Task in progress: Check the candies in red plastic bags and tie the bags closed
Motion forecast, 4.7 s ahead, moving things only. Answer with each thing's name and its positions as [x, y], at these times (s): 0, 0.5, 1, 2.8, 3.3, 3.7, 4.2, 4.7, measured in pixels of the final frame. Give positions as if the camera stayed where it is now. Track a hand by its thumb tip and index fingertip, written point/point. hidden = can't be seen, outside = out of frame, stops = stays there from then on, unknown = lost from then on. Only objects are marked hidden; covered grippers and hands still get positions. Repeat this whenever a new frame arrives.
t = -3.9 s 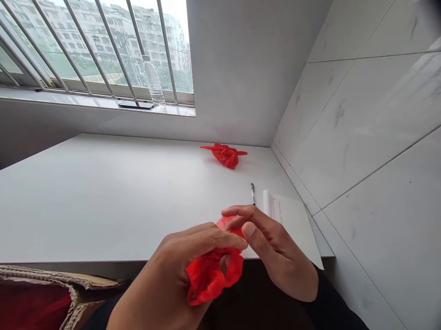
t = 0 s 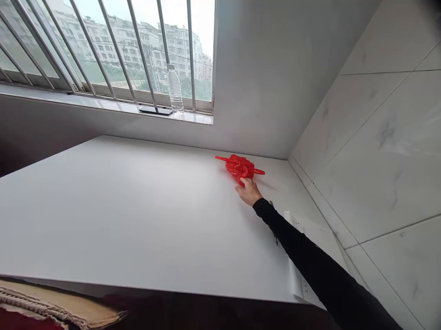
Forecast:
red plastic bag of candies: [240, 169] [216, 233] [231, 246] [237, 250] [238, 258] [244, 261] [246, 263] [248, 270]
right hand: [234, 186]/[236, 180] [229, 225]/[221, 211] [257, 232]/[254, 228] outside [260, 230]/[256, 228] [278, 252]/[279, 245] [290, 257]/[287, 252] [293, 296]/[284, 263]

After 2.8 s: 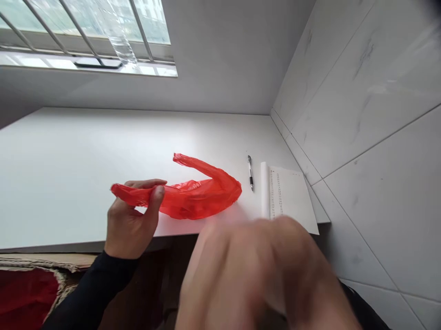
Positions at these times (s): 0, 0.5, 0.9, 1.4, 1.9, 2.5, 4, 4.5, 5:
red plastic bag of candies: [196, 198] [194, 202] [194, 201] [193, 202] [196, 207] [194, 208] [194, 208] [194, 204] [195, 224]
left hand: [162, 190]/[164, 184] [157, 205]/[164, 195] [150, 208]/[153, 199] [153, 210]/[136, 225] [153, 210]/[151, 201] [132, 205]/[126, 238] [124, 213]/[126, 227] unknown
right hand: [219, 287]/[205, 272] [218, 178]/[216, 177] [228, 191]/[232, 186] [238, 193]/[237, 190] [243, 222]/[235, 199] [240, 211]/[234, 199] [245, 208]/[242, 194] [268, 201]/[266, 198] [247, 212]/[236, 212]

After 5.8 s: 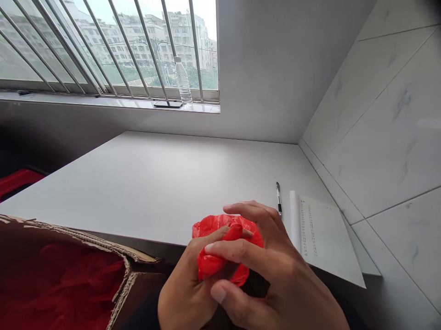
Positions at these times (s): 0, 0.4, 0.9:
right hand: [222, 275]/[209, 252] [237, 242]/[230, 240] [236, 220]/[224, 213]

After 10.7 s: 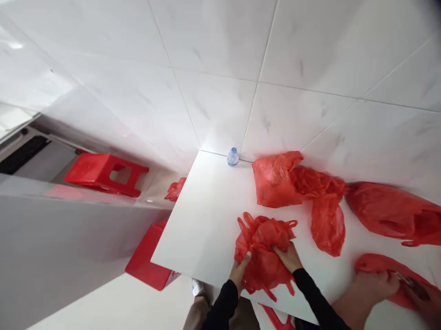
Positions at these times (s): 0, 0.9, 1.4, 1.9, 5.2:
bunch of red plastic bags: [265, 254] [210, 266] [202, 283] [190, 277] outside
right hand: [272, 239]/[274, 238] [213, 252]/[220, 236] [200, 273]/[203, 272] [185, 264]/[188, 261] outside

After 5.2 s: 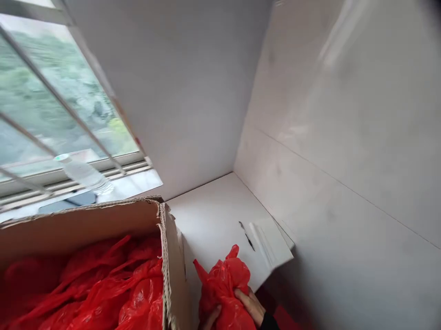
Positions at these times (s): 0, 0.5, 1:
bunch of red plastic bags: [225, 293] [220, 231] [224, 238]

